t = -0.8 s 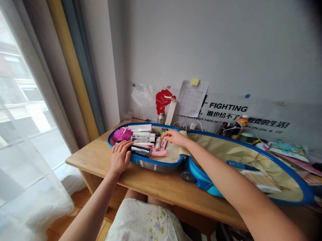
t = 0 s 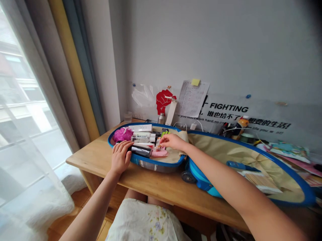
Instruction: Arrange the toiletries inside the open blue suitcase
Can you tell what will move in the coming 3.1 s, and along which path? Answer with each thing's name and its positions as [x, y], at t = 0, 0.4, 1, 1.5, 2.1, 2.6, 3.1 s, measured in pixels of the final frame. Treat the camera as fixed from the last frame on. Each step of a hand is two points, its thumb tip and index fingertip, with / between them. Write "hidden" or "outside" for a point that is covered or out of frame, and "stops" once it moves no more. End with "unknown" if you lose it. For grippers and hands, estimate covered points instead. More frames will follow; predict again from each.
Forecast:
blue bottle-shaped toiletry: [238, 165] [238, 165] [238, 165] [238, 165] [232, 160] [208, 136] [160, 128]
right hand: [159, 146]/[159, 144] [162, 150]/[160, 150] [162, 142]/[162, 144] [220, 151]/[222, 152] [239, 165]/[237, 162] [212, 135]/[209, 135] [166, 125]/[162, 123]

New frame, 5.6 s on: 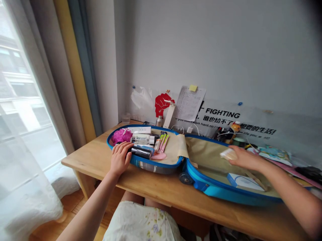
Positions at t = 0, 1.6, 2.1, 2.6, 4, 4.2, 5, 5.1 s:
pack of cotton swabs: [229, 155] [167, 146] stops
flat white and blue box: [245, 182] [245, 183] [237, 180] [218, 150] [158, 145] [165, 148] stops
left hand: [130, 151]/[134, 145] [130, 151]/[134, 145] [130, 152]/[134, 145] [130, 151]/[134, 145] [130, 151]/[134, 144] [130, 151]/[134, 142] [171, 168]/[172, 162] [170, 168]/[171, 163]
right hand: [224, 155]/[223, 143] [230, 171]/[233, 167] [228, 175]/[232, 172] [215, 151]/[217, 139] [163, 145]/[161, 132] [190, 148]/[187, 140] unknown

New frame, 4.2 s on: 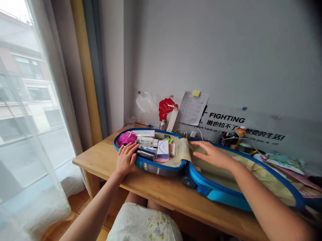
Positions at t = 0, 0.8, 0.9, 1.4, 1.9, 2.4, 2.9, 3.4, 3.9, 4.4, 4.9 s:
open blue suitcase: [201, 165] [201, 167] [200, 166] [188, 164] [168, 159] [164, 158] [159, 156] stops
flat white and blue box: [163, 149] [163, 149] [163, 149] [163, 149] [163, 149] [163, 149] [163, 149] [155, 136] [149, 127] [199, 166] [208, 176]
left hand: [135, 153]/[138, 145] [173, 170]/[174, 165] [173, 171]/[174, 166] [159, 166]/[161, 163] [138, 160]/[139, 156] [129, 157]/[130, 154] [125, 154]/[126, 151] unknown

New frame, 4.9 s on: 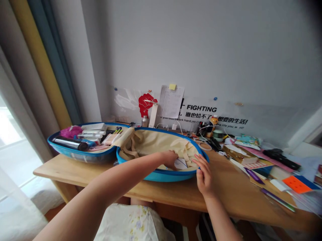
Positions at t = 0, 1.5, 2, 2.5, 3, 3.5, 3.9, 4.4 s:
long white carton: [94, 127] [100, 125] [102, 123] [118, 105] [161, 146] [158, 152] [157, 154] [156, 160]
left hand: [174, 172]/[178, 160] [100, 129]/[103, 123] [100, 128]/[103, 123] [121, 113]/[123, 102] [160, 153]/[169, 139] [158, 158]/[167, 145] [158, 160]/[166, 149] [160, 165]/[164, 156]

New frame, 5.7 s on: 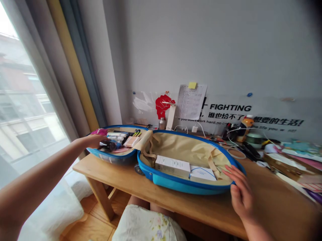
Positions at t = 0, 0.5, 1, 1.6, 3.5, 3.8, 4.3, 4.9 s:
blue bottle-shaped toiletry: [115, 144] [115, 144] [115, 144] [115, 144] hidden [119, 129] [184, 141] [199, 159]
glossy black cylindrical bottle: hidden [122, 127] [184, 161] [178, 173] [174, 173] stops

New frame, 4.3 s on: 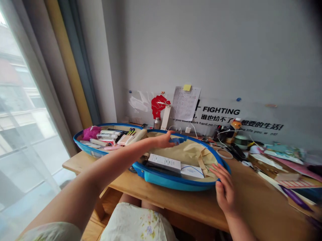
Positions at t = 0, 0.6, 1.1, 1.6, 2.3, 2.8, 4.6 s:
blue bottle-shaped toiletry: [176, 141] [190, 158] [192, 159] [188, 159] stops
clear bottle with white cap: [110, 133] [110, 133] [110, 133] [110, 133] [110, 133] [110, 132] [163, 152]
left hand: [174, 145]/[173, 134] [183, 159]/[185, 154] [185, 160]/[188, 156] [170, 133]/[173, 132] [99, 138]/[106, 134] [103, 138]/[107, 134] [157, 153]/[161, 149]

